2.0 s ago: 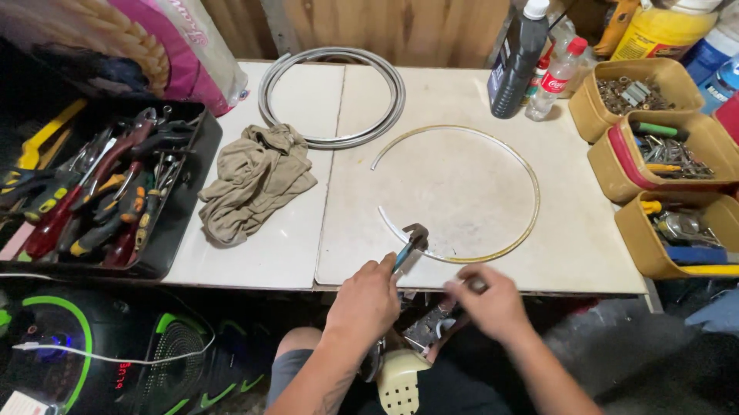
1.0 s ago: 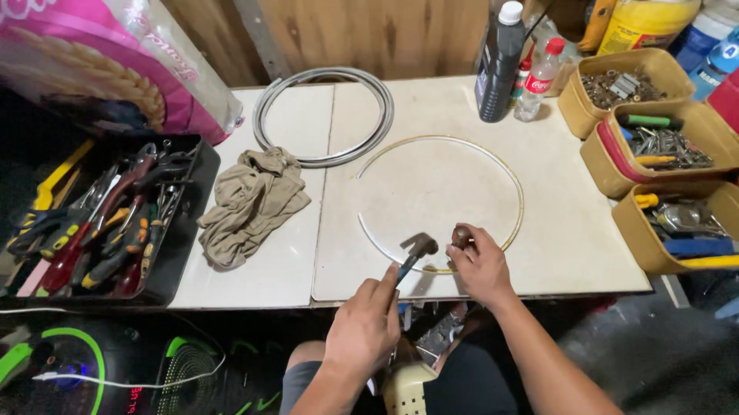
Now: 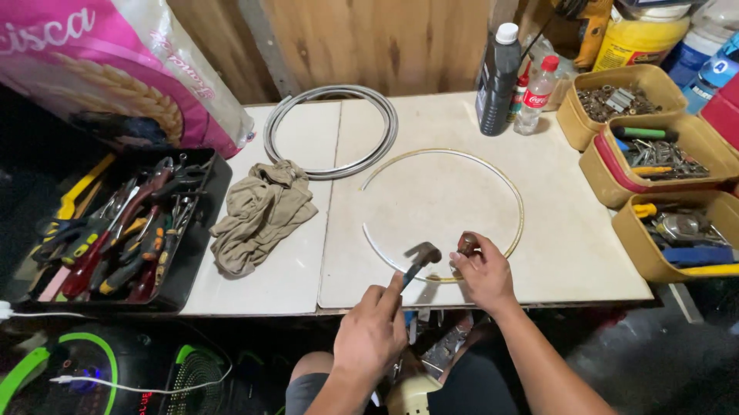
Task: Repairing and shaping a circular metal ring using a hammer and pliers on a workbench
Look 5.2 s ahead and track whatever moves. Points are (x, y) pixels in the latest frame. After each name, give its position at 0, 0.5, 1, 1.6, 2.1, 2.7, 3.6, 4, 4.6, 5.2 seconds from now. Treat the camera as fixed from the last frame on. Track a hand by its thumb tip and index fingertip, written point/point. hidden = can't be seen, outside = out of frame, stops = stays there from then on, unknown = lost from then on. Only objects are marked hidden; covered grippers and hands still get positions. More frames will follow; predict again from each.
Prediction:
small claw hammer with blue handle: (415, 267) (424, 276) (430, 290) (399, 286) (401, 285) (401, 285) (405, 264) (413, 266) stops
red-handled screwdriver: (466, 246) (466, 246) (466, 245) (454, 251) (443, 260) (441, 261) (442, 265) stops
left hand: (397, 307)/(400, 274) (409, 315)/(411, 281) (413, 327)/(417, 290) (385, 322)/(388, 290) (386, 323)/(388, 290) (386, 322)/(389, 291) (387, 305)/(389, 271) (396, 309)/(396, 272) stops
right hand: (454, 254)/(460, 241) (453, 255)/(460, 237) (454, 253)/(462, 236) (448, 264)/(452, 238) (439, 271)/(441, 250) (438, 273)/(441, 250) (437, 279)/(435, 256) stops

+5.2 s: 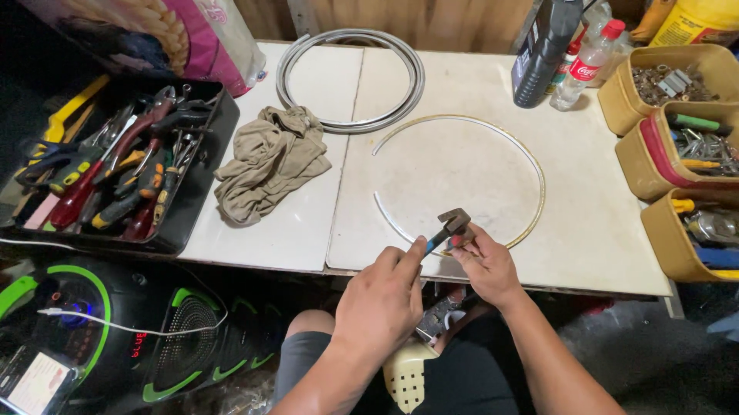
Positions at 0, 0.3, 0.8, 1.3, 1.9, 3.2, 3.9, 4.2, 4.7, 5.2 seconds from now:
small claw hammer with blue handle: (442, 235) (442, 236) (449, 240) (455, 240) (438, 241) (456, 240) (447, 250) (450, 253) (410, 253) (411, 249)
red-handled screwdriver: (458, 240) (457, 242) (457, 245) (458, 243) (460, 240) (463, 247) (460, 242) (459, 241) (458, 238) (473, 224)
left hand: (416, 278)/(422, 239) (415, 279)/(421, 239) (415, 287)/(428, 241) (418, 283)/(433, 244) (412, 282)/(416, 246) (422, 280)/(435, 242) (418, 296)/(426, 251) (419, 299)/(430, 255) (393, 289)/(395, 255) (392, 287)/(396, 253)
right hand: (455, 251)/(455, 227) (454, 252)/(452, 236) (451, 254)/(448, 230) (453, 254)/(449, 236) (454, 253)/(455, 239) (451, 257)/(451, 248) (451, 257)/(447, 250) (451, 259)/(447, 247) (454, 246)/(452, 237) (482, 222)/(473, 216)

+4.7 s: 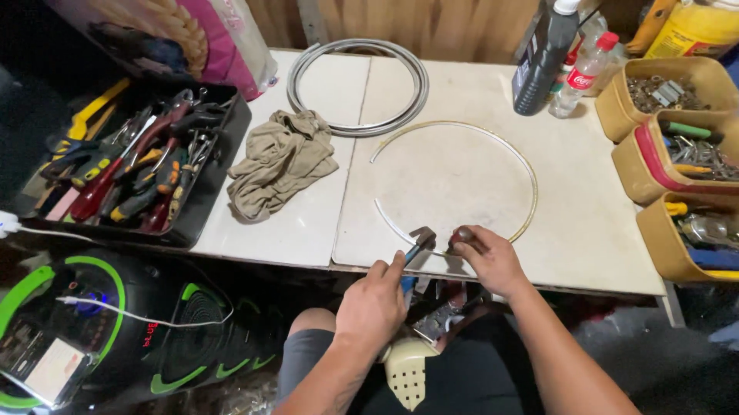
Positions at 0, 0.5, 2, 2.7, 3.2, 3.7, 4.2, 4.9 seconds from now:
small claw hammer with blue handle: (413, 250) (415, 247) (419, 239) (464, 229) (463, 233) (465, 228) (466, 229) (468, 234)
red-handled screwdriver: (460, 237) (474, 225) (465, 239) (468, 239) stops
left hand: (397, 285)/(400, 252) (396, 283)/(400, 251) (398, 275)/(405, 242) (432, 276)/(446, 232) stops
right hand: (456, 245)/(454, 237) (483, 223)/(475, 218) (459, 252)/(462, 239) (461, 251)/(464, 240) (456, 252)/(464, 246) (459, 250)/(464, 245) (462, 250)/(468, 243) (458, 252)/(469, 250)

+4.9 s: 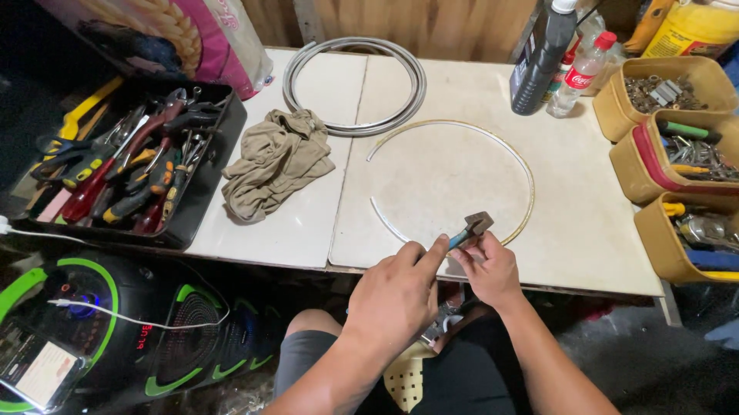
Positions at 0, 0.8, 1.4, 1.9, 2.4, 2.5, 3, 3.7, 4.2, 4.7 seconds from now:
small claw hammer with blue handle: (464, 235) (464, 234) (460, 229) (404, 249) (404, 248) (405, 248) (404, 247) (404, 248) (410, 244) (466, 236)
left hand: (427, 282)/(443, 237) (433, 281)/(444, 237) (429, 277)/(442, 231) (386, 288)/(391, 254) (384, 289)/(391, 253) (385, 291)/(391, 253) (386, 288)/(390, 252) (384, 287)/(390, 252) (392, 281)/(395, 248) (425, 286)/(447, 237)
right hand: (455, 252)/(466, 250) (456, 254)/(460, 240) (456, 255)/(459, 241) (456, 253)/(459, 240) (463, 255)/(456, 244) (471, 255)/(456, 241) (467, 256)/(466, 242) (459, 262)/(460, 248) stops

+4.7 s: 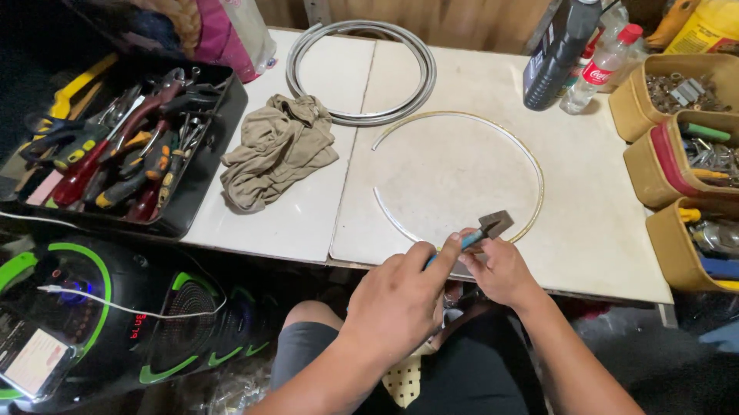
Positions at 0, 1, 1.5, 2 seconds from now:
small claw hammer with blue handle: (476, 236) (427, 232) (411, 239) (406, 240)
red-handled screwdriver: (471, 249) (464, 243) (468, 232) (484, 239)
left hand: (430, 286)/(456, 237) (404, 276)/(411, 238) (387, 276)/(397, 243) (388, 271)/(392, 245)
right hand: (464, 255)/(459, 241) (457, 257)/(455, 241) (469, 230)/(469, 238) (491, 239)/(484, 234)

